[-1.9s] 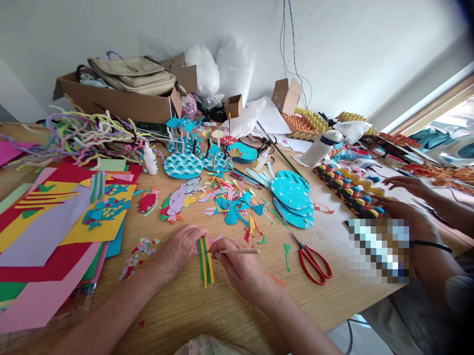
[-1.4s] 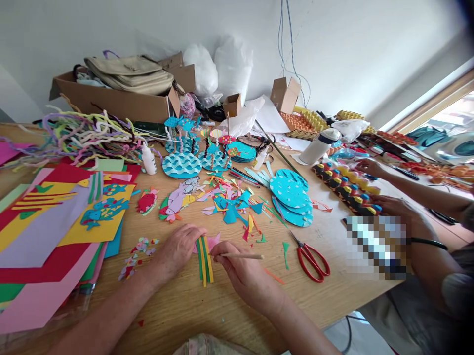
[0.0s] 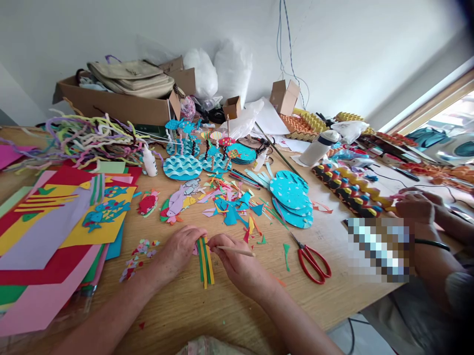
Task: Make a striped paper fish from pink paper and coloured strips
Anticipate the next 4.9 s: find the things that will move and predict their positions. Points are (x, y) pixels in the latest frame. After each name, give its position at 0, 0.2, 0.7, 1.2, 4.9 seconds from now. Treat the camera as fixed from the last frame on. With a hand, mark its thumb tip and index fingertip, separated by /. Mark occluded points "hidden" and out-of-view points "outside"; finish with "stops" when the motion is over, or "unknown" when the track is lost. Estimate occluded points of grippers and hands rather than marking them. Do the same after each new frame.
wooden stick: (236, 250) (239, 250) (275, 234) (289, 260) (302, 258)
left hand: (194, 240)/(207, 235) (193, 240)/(207, 236) (192, 237)/(207, 234) (185, 240)/(191, 232) unknown
right hand: (215, 247)/(207, 251) (217, 249)/(208, 252) (264, 253)/(263, 257) (289, 265)/(289, 269) (261, 197)/(262, 195)

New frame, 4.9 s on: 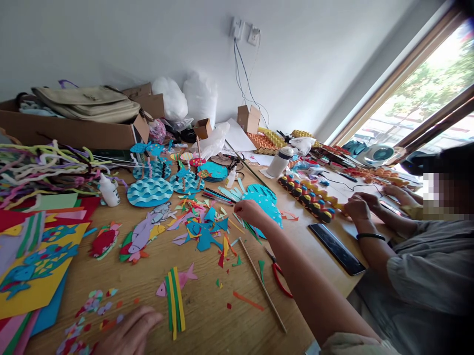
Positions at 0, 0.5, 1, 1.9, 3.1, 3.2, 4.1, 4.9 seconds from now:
yellow paper strip: hidden hidden (233, 243) (195, 285) (183, 282) stops

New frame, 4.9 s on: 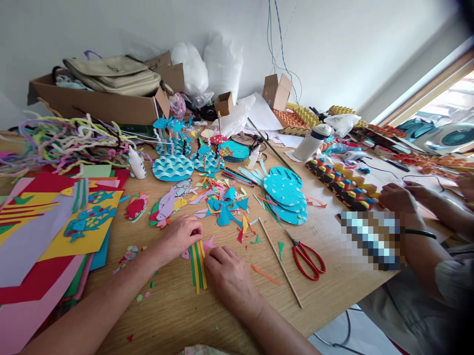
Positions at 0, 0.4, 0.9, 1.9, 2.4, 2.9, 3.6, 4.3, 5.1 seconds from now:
yellow paper strip: (202, 248) (211, 251) (263, 232) (259, 240) stops
green paper strip: hidden hidden hidden hidden (265, 199) (244, 249) (227, 247) (210, 250) (203, 251)
left hand: (198, 235)/(198, 239) (204, 235)/(203, 240) (216, 242)/(219, 242) (206, 274)/(208, 284) (196, 259)/(197, 265) (222, 234)/(221, 236) (220, 223)/(212, 231) (208, 237)/(204, 243) (198, 234)/(200, 239)
right hand: (208, 265)/(208, 267) (221, 260)/(215, 266) (269, 236)/(264, 236) (266, 206)/(268, 206) (273, 206)/(270, 208) (235, 235)/(239, 228) (234, 246)/(225, 238) (214, 258)/(208, 262) (209, 262)/(206, 263)

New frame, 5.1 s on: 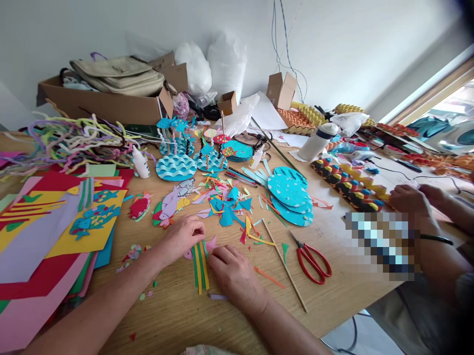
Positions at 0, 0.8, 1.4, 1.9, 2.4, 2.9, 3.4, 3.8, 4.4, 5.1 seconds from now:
wooden stick: (284, 265) (284, 265) (284, 265) (284, 265) (277, 250) (269, 231) (218, 235) (208, 207) (209, 201) (223, 219)
left hand: (201, 234)/(202, 239) (200, 234)/(202, 239) (200, 234)/(203, 236) (202, 235)/(203, 242) (193, 243)/(202, 248) (198, 282)/(211, 267) (206, 283)/(210, 269) (205, 284)/(211, 270) (203, 283)/(211, 269) (184, 243)/(202, 235)
right hand: (211, 263)/(208, 264) (210, 266)/(208, 268) (205, 279)/(208, 276) (268, 251)/(266, 258) unknown

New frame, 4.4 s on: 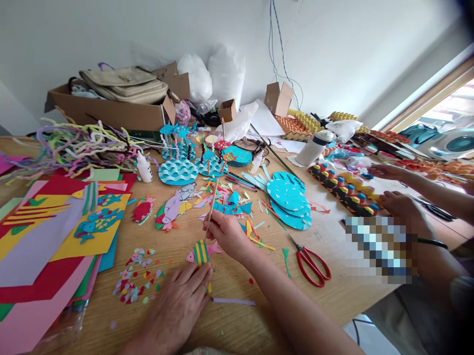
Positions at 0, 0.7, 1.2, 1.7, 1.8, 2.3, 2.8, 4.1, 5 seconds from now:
wooden stick: (212, 205) (226, 223) (225, 238) (223, 240) (225, 244) (229, 250) (229, 247) (286, 244) (293, 254)
left hand: (205, 287)/(213, 273) (187, 247)/(204, 239) (191, 250)/(209, 242) (190, 250)/(208, 243) (189, 251)/(208, 242) (190, 251)/(207, 242) (190, 251)/(207, 242) (192, 255)/(206, 249) (188, 261)/(198, 257)
right hand: (207, 224)/(206, 230) (211, 236)/(210, 245) (212, 247)/(208, 253) (212, 245)/(208, 251) (212, 247)/(209, 254) (214, 255)/(211, 265) (215, 249)/(210, 256) (286, 254)/(286, 256) (275, 214)/(274, 212)

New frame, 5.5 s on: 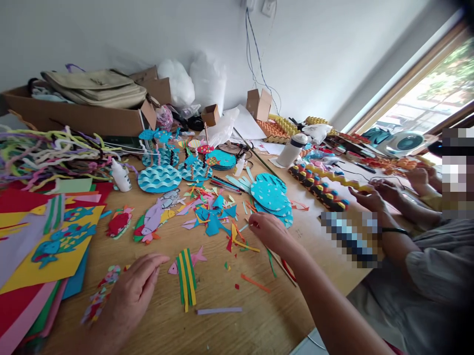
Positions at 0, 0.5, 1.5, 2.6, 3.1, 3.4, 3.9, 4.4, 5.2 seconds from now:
yellow paper strip: (247, 247) (243, 245) (208, 261) (205, 265) (205, 267) (210, 276) (209, 281) (202, 271) (199, 267)
left hand: (156, 268)/(168, 261) (154, 270)/(169, 264) (213, 251)/(206, 256) (198, 249)/(192, 260) (203, 252)/(195, 261) (200, 260)/(196, 267) (200, 267)/(200, 270) (201, 257)/(194, 265) (200, 252)/(194, 258)
right hand: (253, 226)/(250, 228) (258, 249)/(254, 253) (222, 266)/(217, 272) (206, 272)/(210, 280) (206, 275)/(210, 282) (219, 261)/(209, 280) (211, 275)/(212, 282) (205, 271)/(210, 278) (209, 279)/(202, 284)

